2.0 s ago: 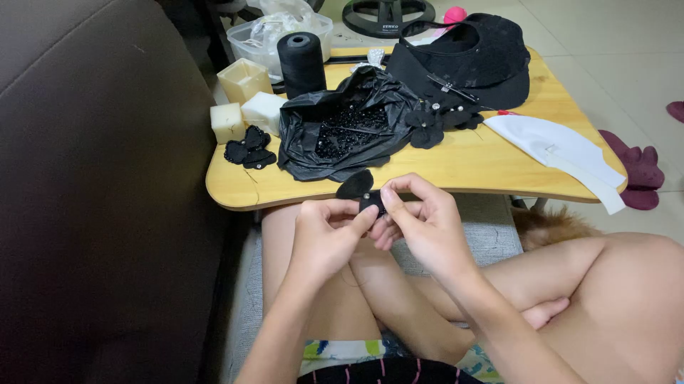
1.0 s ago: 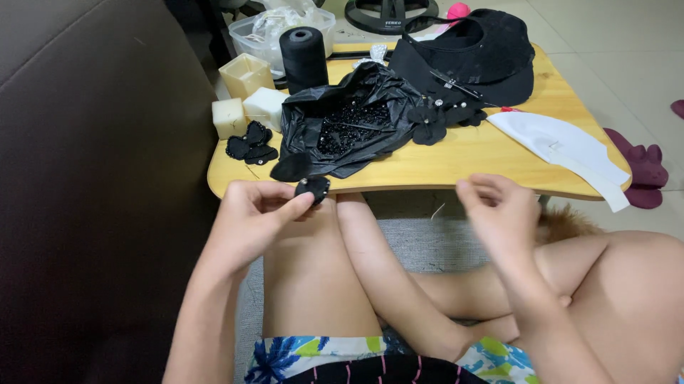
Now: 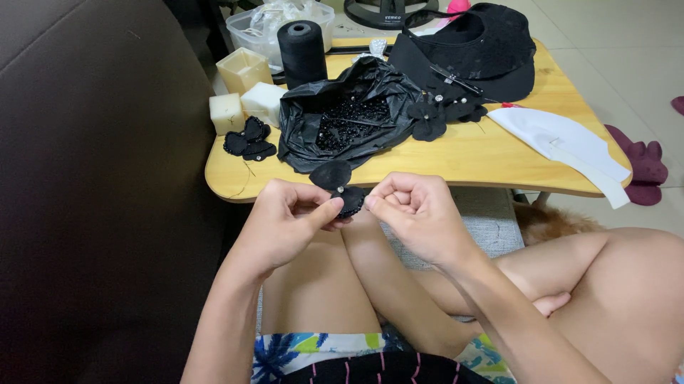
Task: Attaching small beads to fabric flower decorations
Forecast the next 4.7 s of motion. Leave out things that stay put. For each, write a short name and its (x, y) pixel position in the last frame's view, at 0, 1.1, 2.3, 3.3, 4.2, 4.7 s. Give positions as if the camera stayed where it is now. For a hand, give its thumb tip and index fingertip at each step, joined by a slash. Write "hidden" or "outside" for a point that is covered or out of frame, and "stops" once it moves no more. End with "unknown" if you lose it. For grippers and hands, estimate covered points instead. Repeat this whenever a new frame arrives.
black two-petal fabric flower: (340, 190) (347, 202) (354, 193) (359, 183) (291, 176) (257, 180)
left hand: (337, 205)/(343, 213) (350, 222)/(349, 223) (343, 210)/(345, 217) (361, 217)/(357, 213) (291, 193)/(291, 206) (262, 198)/(263, 207)
right hand: (371, 204)/(368, 205) (374, 221)/(374, 229) (369, 210)/(366, 218) (372, 204)/(370, 209) (429, 193)/(425, 196) (487, 172)/(485, 175)

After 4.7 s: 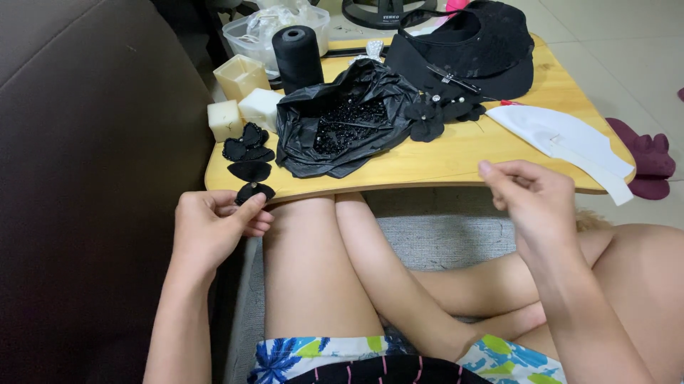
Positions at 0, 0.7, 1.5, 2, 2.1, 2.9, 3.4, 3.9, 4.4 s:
black two-petal fabric flower: (253, 183) (277, 176) (258, 114) stops
threaded sewing needle: hidden hidden (397, 117) (359, 109) (364, 115) (348, 142) stops
left hand: (260, 200)/(262, 209) (276, 197)/(280, 202) (249, 131)/(232, 127) (349, 135)/(345, 131) (344, 128)/(341, 127) (309, 124)/(312, 121) stops
right hand: (486, 171)/(485, 173) (511, 147)/(503, 163) (406, 124)/(403, 119) (368, 119)/(363, 115) (371, 125)/(367, 120) (359, 147)/(354, 146) (358, 148)/(347, 145) stops

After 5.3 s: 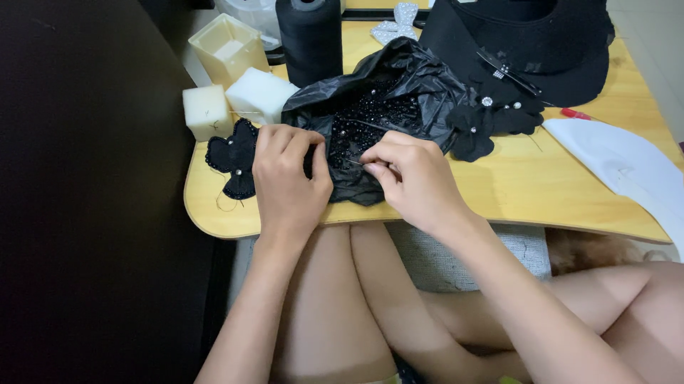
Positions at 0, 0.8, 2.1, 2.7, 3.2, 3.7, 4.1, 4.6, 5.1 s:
threaded sewing needle: (357, 163) (360, 162) (362, 161) (358, 170) (366, 174) (378, 168) (376, 170) (372, 167) (374, 162)
right hand: (370, 166)/(361, 169) (376, 168)/(366, 170) (377, 167)/(368, 166) (376, 177)/(365, 178) (382, 179)/(374, 181) (394, 175)/(385, 177) (394, 176)/(384, 177) (387, 176)/(371, 170) (390, 167)/(378, 169)

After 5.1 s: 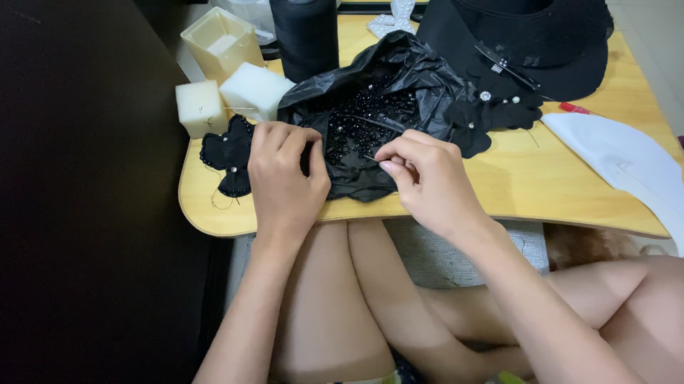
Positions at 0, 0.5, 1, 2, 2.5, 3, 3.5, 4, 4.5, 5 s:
black two-petal fabric flower: (233, 170) (233, 170) (233, 170) (233, 170) (233, 170) (233, 170) (233, 170) (233, 170) (233, 170) (301, 206)
threaded sewing needle: (371, 159) (368, 161) (369, 162) (368, 159) (375, 139) (383, 115) (393, 102) (364, 138) (330, 182) (286, 238)
left hand: (313, 140)/(318, 141) (314, 142)/(319, 142) (315, 141)/(320, 142) (314, 140)/(320, 141) (314, 139)/(318, 140) (358, 91)/(382, 87) (404, 119)/(408, 112) (406, 199)/(410, 201) (319, 229)/(315, 235) (256, 215)/(277, 228)
right hand: (388, 163)/(375, 165) (383, 168)/(374, 169) (384, 169)/(373, 172) (384, 165)/(374, 168) (378, 159)/(369, 163) (398, 116)/(387, 106) (407, 125)/(422, 131) (402, 182)/(416, 165) (567, 185)/(530, 195) (538, 200)/(522, 215)

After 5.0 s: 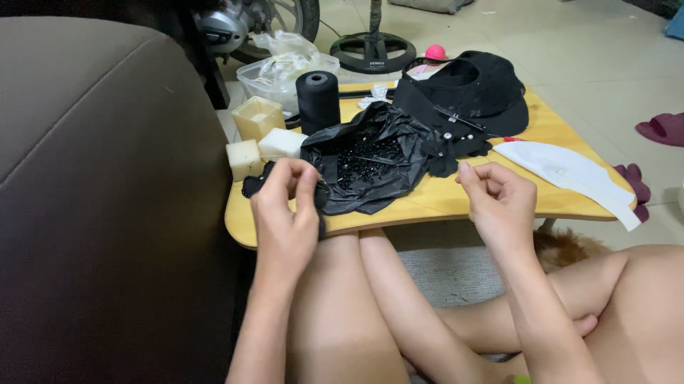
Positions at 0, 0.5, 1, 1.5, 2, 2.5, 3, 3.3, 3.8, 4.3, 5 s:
black two-petal fabric flower: (320, 210) (369, 231) (381, 243) (376, 230) (391, 219) (382, 210) (387, 227) (395, 195) (389, 200) (409, 211) (398, 206)
threaded sewing needle: (323, 181) hidden hidden hidden (410, 201) (405, 204) (408, 210) (409, 213) hidden hidden hidden
left hand: (307, 167)/(318, 176) (370, 199)/(372, 202) (377, 212)/(383, 216) (384, 218)/(381, 209) (389, 207)/(387, 190) (377, 198)/(377, 194) (392, 216)/(390, 203) (392, 199)/(388, 201) (389, 203)/(388, 203) (366, 213)/(372, 219) (389, 217)/(388, 212)
right hand: (465, 167)/(460, 179) (419, 192)/(409, 184) (387, 208)/(378, 213) (392, 224)/(387, 220) (417, 207)/(413, 200) (414, 211)/(411, 204) (409, 230)/(401, 227) (410, 203)/(409, 201) (423, 190)/(418, 188) (414, 214)/(408, 211) (406, 210)/(400, 205)

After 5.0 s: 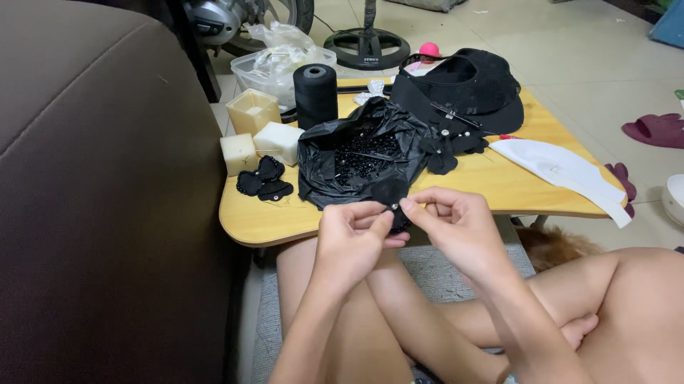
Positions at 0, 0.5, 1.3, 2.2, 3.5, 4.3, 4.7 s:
black two-petal fabric flower: (393, 205) (393, 214) (392, 209) (330, 205) (310, 184) (345, 200) (348, 202)
left hand: (388, 216)/(386, 211) (385, 219)/(383, 214) (400, 227)/(400, 231) (325, 223)/(329, 220) (319, 195)/(322, 199) (360, 202)/(362, 206) (364, 205)/(365, 208)
right hand: (406, 208)/(400, 203) (410, 225)/(401, 222) (406, 221)/(399, 218) (445, 215)/(439, 212) (475, 180)/(474, 185) (378, 221)/(375, 224) (379, 218)/(377, 222)

